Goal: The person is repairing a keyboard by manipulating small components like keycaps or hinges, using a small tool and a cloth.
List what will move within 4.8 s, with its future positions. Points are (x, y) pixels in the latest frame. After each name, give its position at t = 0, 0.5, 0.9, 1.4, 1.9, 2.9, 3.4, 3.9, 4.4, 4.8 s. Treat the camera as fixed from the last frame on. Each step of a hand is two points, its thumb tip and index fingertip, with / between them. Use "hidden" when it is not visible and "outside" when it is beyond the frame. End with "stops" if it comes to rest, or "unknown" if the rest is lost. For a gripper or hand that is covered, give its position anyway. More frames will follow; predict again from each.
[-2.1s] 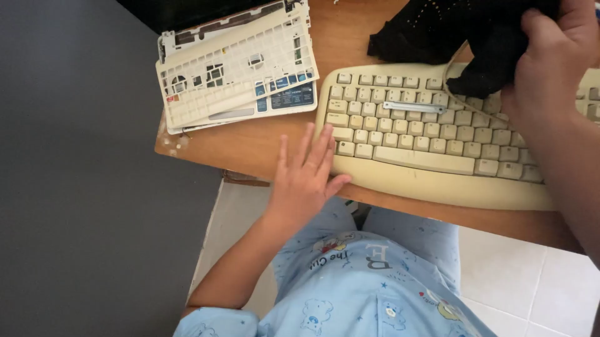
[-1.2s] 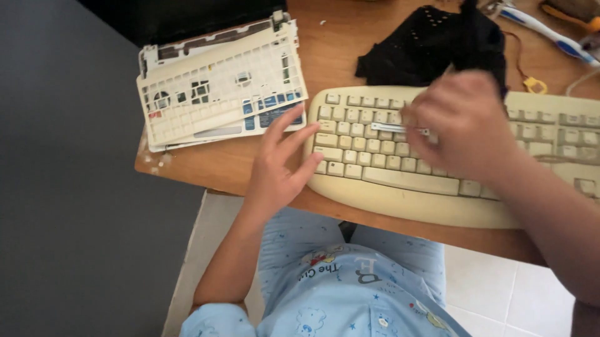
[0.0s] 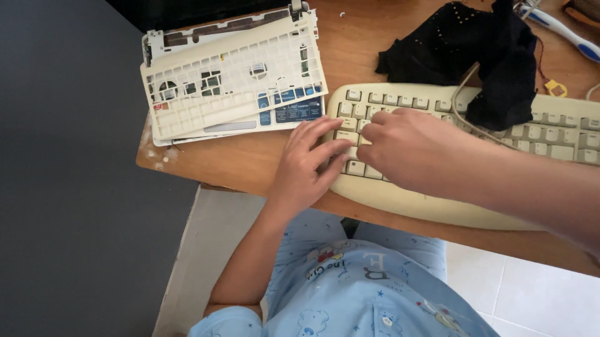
flat metal strip tool: (385, 146) (368, 155) (369, 155) (369, 156) (370, 157) (370, 160) (371, 160) (372, 161) (370, 160) (367, 159)
left hand: (347, 154)/(350, 145) (346, 154)/(351, 143) (347, 155)/(352, 142) (350, 159)/(357, 142) (353, 160)/(362, 143) (352, 164)/(363, 146) (357, 164)/(366, 149) stops
right hand: (377, 158)/(377, 161) (392, 158)/(383, 152) (382, 149)/(377, 146) (377, 156)/(378, 150) (382, 154)/(382, 147) (384, 153)/(388, 149) (380, 156)/(382, 148) (387, 157)/(389, 151) (383, 154)/(388, 150) (377, 155)/(384, 150)

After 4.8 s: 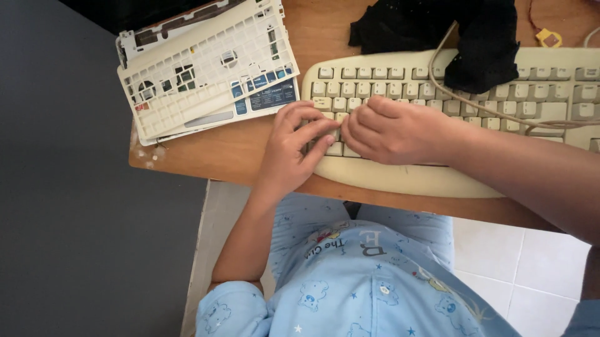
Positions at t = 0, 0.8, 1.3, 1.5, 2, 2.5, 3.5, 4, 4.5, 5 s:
black cloth: (447, 28) (447, 28) (447, 28) (447, 28) (447, 28) (447, 28) (447, 28) (447, 28) (427, 15) (395, 5)
flat metal strip tool: (338, 135) (341, 135) (341, 135) (342, 135) (339, 135) (339, 134) (345, 104) (380, 97) (385, 97) (385, 97)
beige Shift keycap: (333, 134) (333, 134) (333, 134) (333, 134) (333, 134) (333, 134) (299, 115) (302, 90) (340, 18) (355, 38)
left hand: (333, 138)/(338, 124) (334, 137)/(339, 122) (335, 137)/(339, 123) (333, 137)/(338, 124) (333, 137)/(338, 122) (332, 136)/(337, 122) (303, 123)/(305, 102) (287, 85)/(303, 66) outside (370, 40)/(382, 20)
right hand: (347, 130)/(357, 123) (351, 125)/(358, 124) (351, 127)/(357, 127) (351, 126)/(355, 125) (345, 128)/(355, 126) (346, 129)/(356, 124) (353, 100)/(351, 93) (363, 96)/(385, 86) (467, 9)/outside (384, 51)/(374, 41)

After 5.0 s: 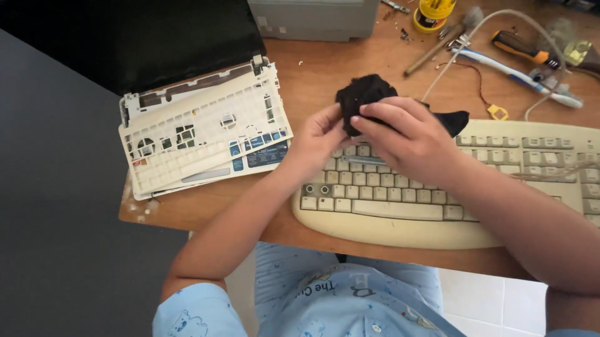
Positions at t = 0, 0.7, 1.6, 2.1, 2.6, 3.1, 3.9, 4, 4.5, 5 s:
black cloth: (372, 97) (359, 100) (371, 104) (369, 103) (372, 107) (357, 120) stops
beige Shift keycap: (339, 113) (355, 132) (353, 128) (352, 128) (347, 119) (360, 128) (366, 130) (369, 126) (365, 120) (332, 167)
left hand: (352, 116)/(360, 100) (353, 124)/(356, 107) (354, 125)/(360, 115) (353, 121)/(352, 112) (344, 113)/(350, 102) (355, 123)/(359, 116) (369, 137)/(363, 109) (371, 139)/(365, 108) (360, 131)/(361, 109) (323, 172)/(329, 162)
right hand: (365, 130)/(356, 123) (371, 123)/(367, 116) (368, 139)/(362, 138) (371, 132)/(365, 126) (383, 132)/(373, 124) (364, 141)/(363, 120) (376, 128)/(372, 118) (377, 128)/(375, 118) (386, 122)/(378, 119) (394, 118)/(382, 110)

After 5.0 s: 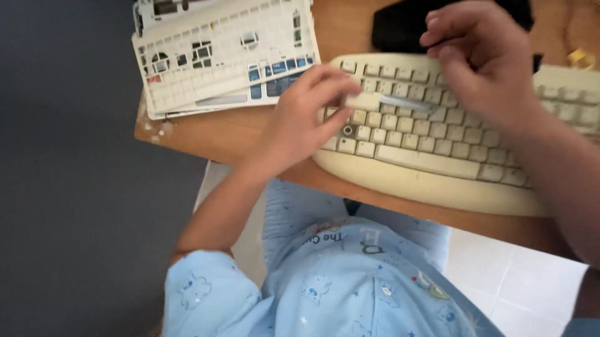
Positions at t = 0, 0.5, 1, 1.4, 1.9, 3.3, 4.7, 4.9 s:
flat metal strip tool: (406, 103) (406, 103) (406, 103) (406, 103) (406, 103) (406, 103) (392, 95) (393, 90)
beige Shift keycap: (362, 101) (338, 130) (340, 132) (344, 132) (345, 133) (348, 130) stops
left hand: (350, 106)/(359, 94) (329, 135)/(334, 117) (328, 133)/(333, 117) (333, 128)/(335, 124) (330, 129)/(333, 128) (358, 158)/(341, 124) (348, 164)/(342, 131) (324, 132)/(330, 112)
right hand: (449, 47)/(437, 33) (441, 56)/(422, 46) (438, 60)/(417, 53) (434, 61)/(411, 59) (436, 59)/(411, 58) (431, 62)/(412, 64) (404, 95)/(401, 92) (405, 89)/(401, 82)

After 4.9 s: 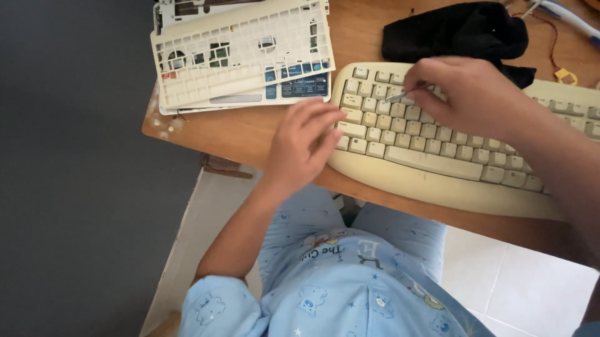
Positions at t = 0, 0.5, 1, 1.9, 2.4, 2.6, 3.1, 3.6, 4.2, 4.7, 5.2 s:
flat metal strip tool: (401, 95) (375, 112) (372, 114) (368, 117) hidden hidden hidden hidden hidden hidden hidden
left hand: (338, 131)/(344, 113) (351, 115)/(352, 102) (349, 116)/(349, 104) (346, 115)/(346, 108) (350, 117)/(354, 108) (349, 118)/(351, 109) (348, 119)/(347, 112) (349, 116)/(352, 109) stops
right hand: (413, 95)/(410, 88) (386, 110)/(388, 116) (394, 114)/(378, 115) (388, 126)/(380, 117) (381, 110)/(382, 111) (381, 111)/(379, 114) (378, 115)/(374, 118) (385, 120)/(376, 114) (388, 112)/(383, 101) (383, 122)/(375, 112) (386, 110)/(385, 114)

